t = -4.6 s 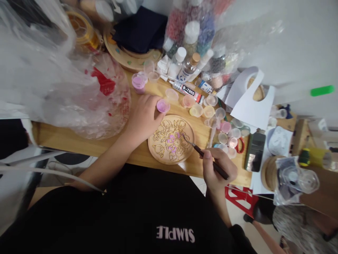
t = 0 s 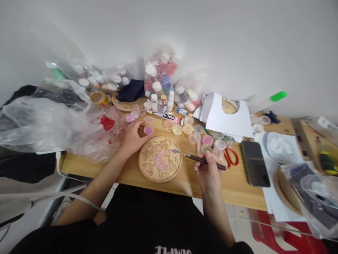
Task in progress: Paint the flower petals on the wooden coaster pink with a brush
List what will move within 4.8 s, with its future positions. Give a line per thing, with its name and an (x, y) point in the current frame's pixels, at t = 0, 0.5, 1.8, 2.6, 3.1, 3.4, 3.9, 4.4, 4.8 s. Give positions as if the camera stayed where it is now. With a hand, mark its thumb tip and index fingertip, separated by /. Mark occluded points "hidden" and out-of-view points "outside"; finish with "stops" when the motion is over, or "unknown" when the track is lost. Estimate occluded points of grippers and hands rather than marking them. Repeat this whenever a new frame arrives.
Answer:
small clear cup of pink paint: (149, 130) (155, 136) (161, 144) (156, 138) (150, 133) stops
dark-handled palette knife: (199, 159) (203, 153) (189, 152) (196, 153) (191, 160) (190, 162) stops
left hand: (152, 134)/(146, 124) (156, 138)/(157, 131) (166, 148)/(161, 134) (162, 142)/(157, 133) (154, 138)/(151, 130) stops
right hand: (206, 150)/(200, 158) (221, 145)/(205, 154) (194, 143)/(189, 152) (204, 149)/(199, 155) (193, 156)/(190, 160) (189, 158)/(188, 162) stops

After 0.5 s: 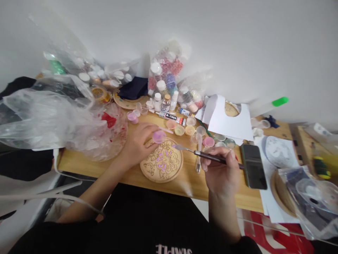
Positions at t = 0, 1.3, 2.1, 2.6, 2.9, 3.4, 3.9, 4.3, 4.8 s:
small clear cup of pink paint: (159, 136) (166, 145) (160, 139) (153, 132) stops
dark-handled palette knife: (208, 156) (195, 155) (200, 156) (193, 162) (192, 164) stops
left hand: (159, 139)/(161, 131) (170, 149)/(167, 135) (165, 143)/(160, 133) (155, 138)/(153, 129) stops
right hand: (228, 150)/(210, 157) (200, 146)/(194, 154) (209, 152)/(203, 157) (195, 158)/(192, 162) (192, 160)/(190, 164) (189, 162)/(189, 162) (189, 163)/(187, 164) (190, 162)/(189, 164) (191, 161)/(190, 167)

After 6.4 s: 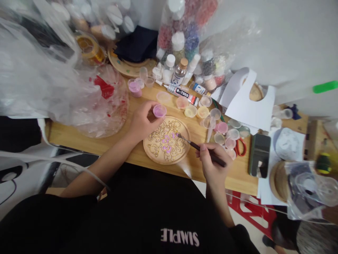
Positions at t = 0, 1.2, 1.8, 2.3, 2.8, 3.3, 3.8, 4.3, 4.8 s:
dark-handled palette knife: (202, 150) (202, 150) (202, 152) (202, 153) (201, 152) (201, 151) (198, 149) (197, 135) (196, 139)
right hand: (200, 144)/(197, 151) (202, 145)/(200, 151) (202, 146)/(198, 154) (203, 146)/(199, 154) (202, 147)/(198, 154) (200, 147)/(198, 155) (195, 143)/(196, 154) (193, 124)/(202, 140) (193, 128)/(202, 146)

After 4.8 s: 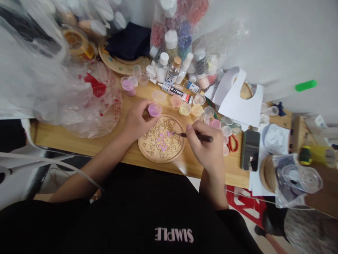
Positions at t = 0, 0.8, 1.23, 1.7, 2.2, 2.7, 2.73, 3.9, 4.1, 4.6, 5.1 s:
small clear cup of pink paint: (155, 110) (155, 110) (155, 110) (155, 111) (161, 117) (168, 127) (168, 127) (156, 110) stops
dark-handled palette knife: (191, 136) (192, 139) (193, 139) (196, 139) (213, 148) (230, 165) (232, 165) (213, 147) (205, 148) (195, 149) (191, 153)
left hand: (158, 116)/(155, 108) (157, 116)/(155, 108) (157, 116)/(155, 108) (156, 117)/(155, 108) (164, 121)/(164, 113) (171, 123)/(182, 113) (171, 124)/(183, 114) (161, 116)/(158, 105) (159, 116)/(155, 106) stops
right hand: (188, 126)/(197, 143) (190, 128)/(197, 145) (189, 128)/(196, 146) (194, 128)/(198, 147) (218, 138)/(210, 147) (219, 146)/(213, 161) (221, 146)/(214, 163) (223, 140)/(218, 149) (209, 141)/(203, 148) (196, 142)/(192, 151) (190, 146)/(189, 156)

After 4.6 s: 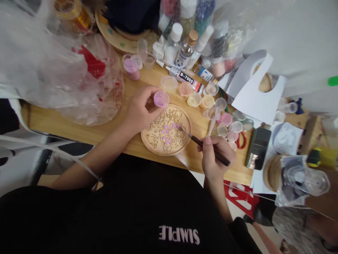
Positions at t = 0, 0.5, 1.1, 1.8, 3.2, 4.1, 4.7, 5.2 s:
dark-handled palette knife: (203, 145) (199, 149) (200, 148) (199, 148) (197, 149) (196, 151) stops
right hand: (205, 138)/(200, 146) (199, 141)/(196, 152) (199, 140)/(195, 152) (195, 141)/(196, 151) (195, 143)/(196, 152) (192, 146)/(193, 152) stops

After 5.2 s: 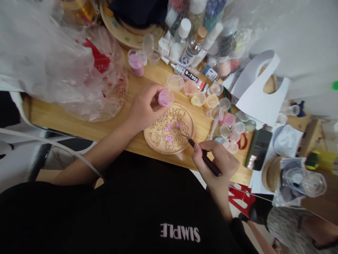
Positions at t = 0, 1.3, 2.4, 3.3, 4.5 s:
dark-handled palette knife: (200, 151) (205, 147) (204, 147) (205, 143) (203, 148)
right hand: (196, 146)/(197, 153) (203, 141)/(202, 148) (203, 141)/(202, 151) (202, 138)/(201, 146) (200, 147)/(200, 147)

